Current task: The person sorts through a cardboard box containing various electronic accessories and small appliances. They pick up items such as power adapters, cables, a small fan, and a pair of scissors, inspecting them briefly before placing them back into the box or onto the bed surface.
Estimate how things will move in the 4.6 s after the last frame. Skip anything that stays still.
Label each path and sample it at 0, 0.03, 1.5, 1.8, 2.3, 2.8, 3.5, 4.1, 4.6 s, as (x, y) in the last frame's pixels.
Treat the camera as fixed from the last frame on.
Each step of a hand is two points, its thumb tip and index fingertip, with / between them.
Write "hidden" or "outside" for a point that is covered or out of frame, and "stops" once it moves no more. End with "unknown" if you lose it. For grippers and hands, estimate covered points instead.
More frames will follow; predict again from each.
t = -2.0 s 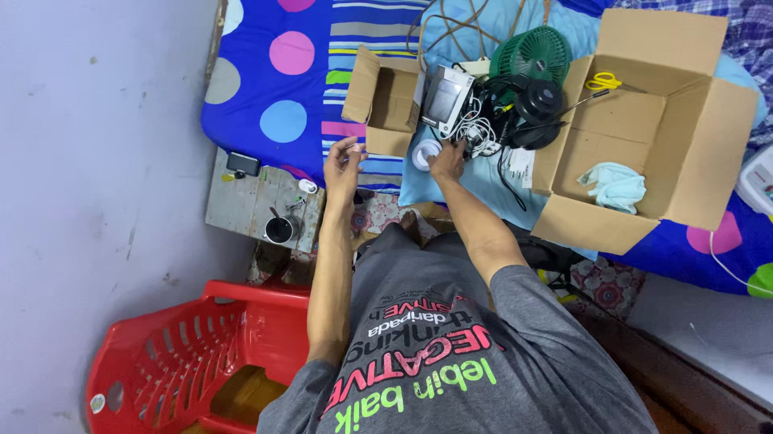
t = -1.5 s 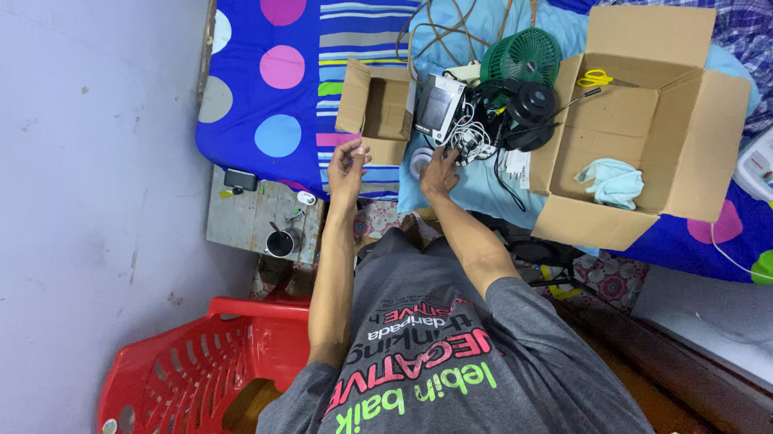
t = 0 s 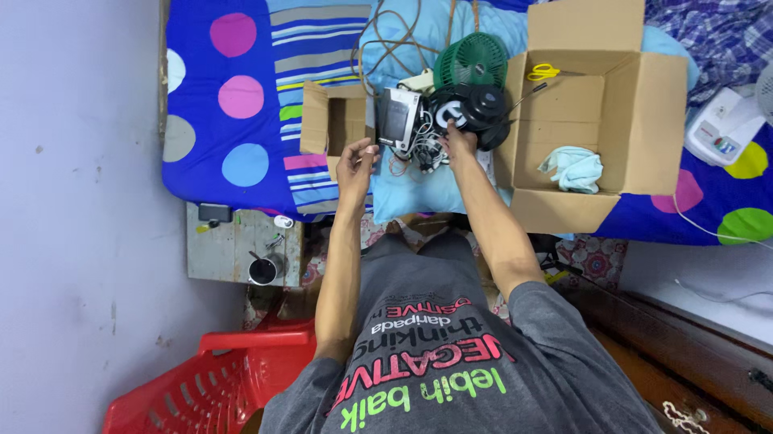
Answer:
yellow-handled scissors: (548, 72) (548, 72) (548, 72) (533, 54) (518, 67) (439, 185) (440, 207) (432, 171) (432, 171)
left hand: (371, 150)/(369, 142) (373, 148)/(371, 141) (432, 129)/(428, 123) (436, 128)/(431, 120) (396, 129)/(393, 124) (363, 153)/(363, 147) (372, 164)/(371, 155) (365, 171)/(364, 163) (356, 170)/(354, 163)
right hand: (447, 112)/(444, 121) (447, 113)/(445, 122) (570, 38)/(536, 48) (553, 25)/(539, 40) (533, 70)/(534, 64) (450, 188)/(449, 186) (442, 213)/(443, 213) (445, 171)/(449, 170) (451, 151)/(452, 152)

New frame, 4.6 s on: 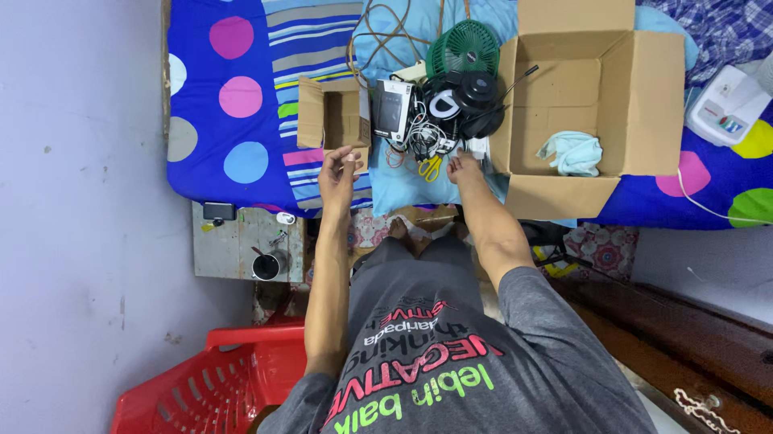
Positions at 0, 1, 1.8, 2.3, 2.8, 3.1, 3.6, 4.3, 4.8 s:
small white spray bottle: (476, 147) (526, 170) (564, 144) (542, 138) stops
white power adapters: (478, 141) (478, 141) (478, 141) (478, 141) (478, 141) (478, 141) (478, 141) (470, 147) (501, 157)
left hand: (352, 157)/(349, 149) (439, 126)/(441, 120) (416, 129)/(413, 123) (402, 135)/(399, 130) (368, 150)/(365, 145) (372, 148)/(370, 142) (383, 146)/(380, 138) (367, 155)/(364, 146) (409, 143)/(407, 134)
right hand: (451, 134)/(453, 136) (511, 178)/(518, 158) (551, 150)/(564, 141) (473, 149)/(479, 140) (458, 152)/(473, 124) (464, 155)/(479, 135) (467, 151)/(478, 133) (465, 160)/(478, 124) (496, 158)/(505, 144)

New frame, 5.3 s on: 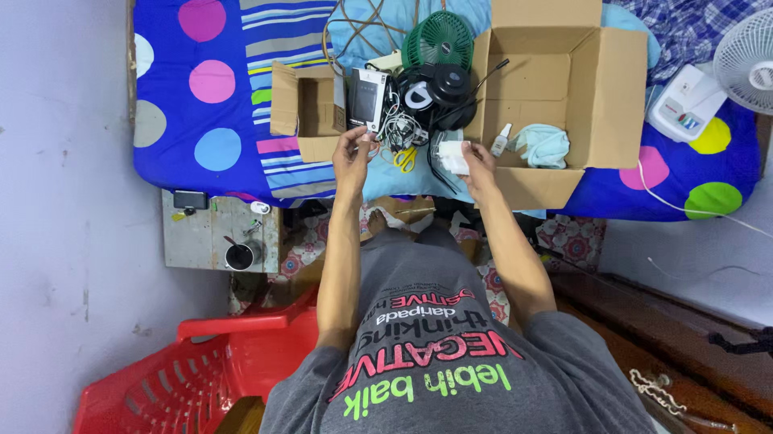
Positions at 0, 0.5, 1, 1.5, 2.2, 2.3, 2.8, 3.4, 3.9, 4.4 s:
white power adapters: (453, 157) (439, 160) (451, 156) (443, 177) (441, 147) (440, 146) (435, 139) (431, 153) (437, 143) (443, 147)
left hand: (368, 137)/(367, 130) (436, 161)/(433, 153) (424, 161)/(422, 150) (347, 138)/(346, 134) (343, 134)/(343, 130) (355, 131)/(355, 127) (362, 139)/(361, 135) (361, 145)/(359, 142) (371, 142)/(368, 137) (380, 144)/(378, 138)
right hand: (464, 143)/(462, 145) (442, 154)/(443, 140) (457, 145)/(458, 144) (443, 157)/(445, 148) (442, 142)/(449, 130) (443, 138)/(451, 131) (438, 129)/(446, 120) (432, 131)/(434, 130) (447, 126)/(448, 118) (448, 123)/(446, 119)

